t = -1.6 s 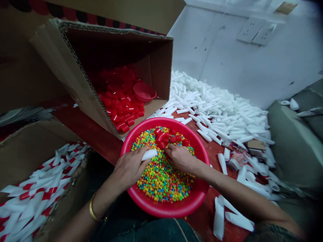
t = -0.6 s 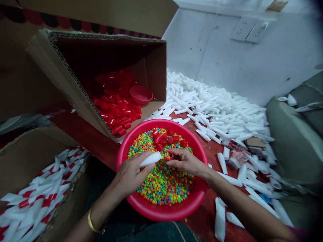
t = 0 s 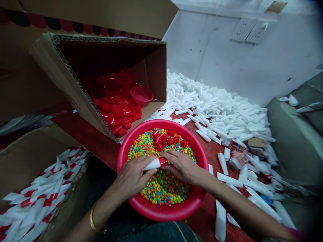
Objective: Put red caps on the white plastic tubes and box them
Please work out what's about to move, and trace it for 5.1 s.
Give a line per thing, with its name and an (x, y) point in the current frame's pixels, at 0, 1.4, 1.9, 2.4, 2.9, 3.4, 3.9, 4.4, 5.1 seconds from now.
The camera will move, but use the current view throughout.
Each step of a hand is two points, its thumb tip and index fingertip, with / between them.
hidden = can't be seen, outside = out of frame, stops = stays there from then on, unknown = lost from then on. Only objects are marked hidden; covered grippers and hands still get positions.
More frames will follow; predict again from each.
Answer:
white plastic tube: hidden hidden hidden hidden hidden hidden (116, 150) (114, 151) (145, 149)
red cap: hidden (184, 157) (181, 158) (179, 150) (179, 152) (178, 152) (179, 152) (178, 151) (176, 154)
left hand: (154, 168)/(157, 158) (57, 184)/(59, 174) (112, 160)/(116, 155) (121, 155)/(122, 152) (131, 143)/(133, 137) (122, 146)/(121, 141) (99, 157)/(107, 146) (113, 156)/(113, 150) (150, 152)/(149, 145)
right hand: (165, 166)/(160, 158) (184, 160)/(183, 154) (182, 161)/(178, 156) (177, 156)/(176, 151) (177, 157)/(178, 150) (176, 158)/(178, 151) (177, 158)/(179, 150) (175, 156)/(176, 151) (176, 159)/(173, 152)

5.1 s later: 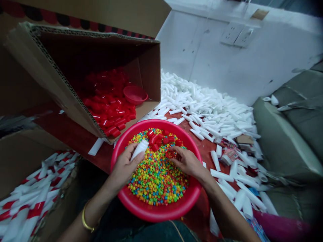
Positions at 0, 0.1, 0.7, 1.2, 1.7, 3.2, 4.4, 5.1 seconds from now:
white plastic tube: (140, 150) (141, 152) (147, 159) (150, 163) (153, 167) hidden hidden hidden
red cap: (171, 154) (170, 156) (167, 154) (162, 159) (162, 164) hidden hidden hidden
white plastic tube: (96, 146) (96, 146) (96, 146) (96, 146) (96, 146) (96, 146) (149, 163) (150, 166)
left hand: (145, 153)/(144, 146) (146, 154)/(145, 147) (150, 161)/(152, 152) (153, 166)/(156, 157) (156, 170)/(157, 162) (20, 199)/(16, 201) (147, 168)/(153, 157) (153, 173)/(154, 158)
right hand: (171, 159)/(168, 152) (172, 159)/(168, 153) (169, 161)/(165, 151) (164, 164)/(158, 156) (159, 155)/(167, 167) (183, 144)/(179, 144) (163, 163)/(160, 153) (162, 158)/(161, 165)

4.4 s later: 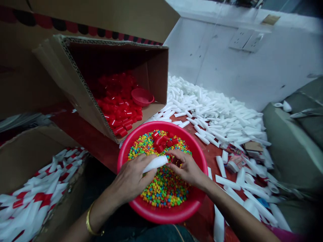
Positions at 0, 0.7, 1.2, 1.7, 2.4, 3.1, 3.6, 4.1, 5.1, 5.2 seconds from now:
white plastic tube: (155, 163) (156, 166) (133, 166) hidden hidden hidden hidden hidden hidden hidden
red cap: (171, 159) (167, 161) (144, 159) hidden hidden hidden hidden hidden hidden hidden
white plastic tube: hidden hidden hidden hidden hidden (113, 156) (159, 163) (160, 167) (160, 170) (160, 168)
red cap: hidden hidden hidden hidden (175, 162) (170, 160) (173, 158) (168, 165) (166, 170) (167, 166)
left hand: (153, 167)/(159, 157) (159, 173)/(159, 159) (133, 172)/(132, 158) (76, 169)/(76, 164) (121, 148)/(124, 151) (120, 156)/(115, 148) (163, 167)/(165, 158) (162, 170)/(162, 165) (157, 170)/(158, 168) (160, 171)/(159, 168)
right hand: (168, 164)/(165, 154) (168, 158)/(166, 165) (166, 155)/(167, 165) (176, 144)/(172, 137) (180, 161)/(170, 159) (170, 166)/(166, 159) (171, 165)/(167, 156) (166, 158)/(171, 169) (163, 154)/(166, 174) (163, 156)/(165, 166)

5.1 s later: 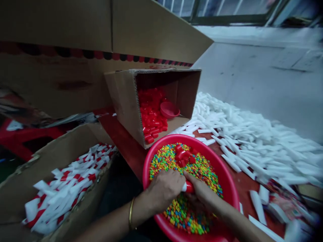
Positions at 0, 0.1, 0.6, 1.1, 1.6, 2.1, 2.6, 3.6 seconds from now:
white plastic tube: (184, 186) (183, 183) (178, 180) hidden hidden hidden hidden hidden
red cap: (189, 188) (191, 184) (186, 180) hidden hidden hidden hidden hidden
white plastic tube: hidden hidden hidden hidden hidden (142, 152) (146, 162) (177, 175)
red cap: hidden hidden hidden hidden (194, 164) (196, 167) (195, 168) (194, 171)
left hand: (181, 184)/(182, 183) (183, 186)/(182, 183) (175, 181)/(178, 178) (84, 171)/(80, 169) (152, 144)/(150, 138) (143, 155)/(143, 150) (148, 167)/(149, 157) (179, 179)/(181, 169)
right hand: (187, 169)/(189, 193) (189, 172)/(189, 183) (186, 164)/(186, 178) (192, 163)/(192, 160) (193, 166)/(191, 161) (195, 168)/(191, 162) (197, 177)/(192, 177) (194, 176)/(190, 166)

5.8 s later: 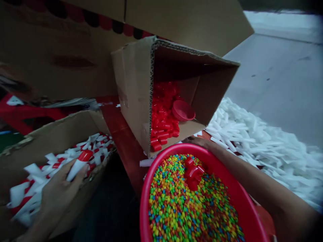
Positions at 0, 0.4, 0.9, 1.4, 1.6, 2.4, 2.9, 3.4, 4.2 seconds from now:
white plastic tube: (147, 163) (147, 163) (138, 159) (127, 155) (146, 166) (163, 170) (168, 178) (170, 183) (171, 189)
red cap: hidden hidden hidden hidden hidden (206, 207) (206, 209) (210, 214) (215, 220)
left hand: (86, 167)/(81, 166) (66, 183)/(62, 192) (144, 169)/(145, 163) (136, 170)/(134, 162) (169, 191)/(164, 176) (193, 193)/(182, 176) (195, 202)/(184, 184) (197, 213)/(191, 193) (200, 222)/(196, 201)
right hand: (183, 140)/(181, 139) (189, 138)/(189, 140) (194, 188)/(198, 188) (210, 204)/(206, 200) (198, 209)/(197, 201) (205, 213)/(204, 204) (205, 224)/(197, 210) (206, 225)/(201, 203) (212, 233)/(205, 208)

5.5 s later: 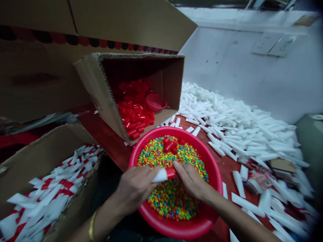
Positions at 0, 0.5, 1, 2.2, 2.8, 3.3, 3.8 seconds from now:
white plastic tube: hidden hidden hidden (114, 151) (159, 175) (165, 172) (162, 173)
red cap: hidden (176, 151) (172, 166) (178, 164) (180, 162) (175, 170) (170, 170)
left hand: (155, 182)/(158, 170) (79, 171)/(79, 170) (130, 144)/(129, 144) (119, 149)/(116, 143) (165, 180)/(166, 169) (165, 174)/(169, 169) (162, 173)/(168, 164)
right hand: (174, 163)/(179, 176) (175, 153)/(178, 151) (177, 163)/(176, 160) (178, 172)/(178, 163) (179, 169)/(179, 159) (178, 174)/(171, 165) (172, 161)/(176, 174)

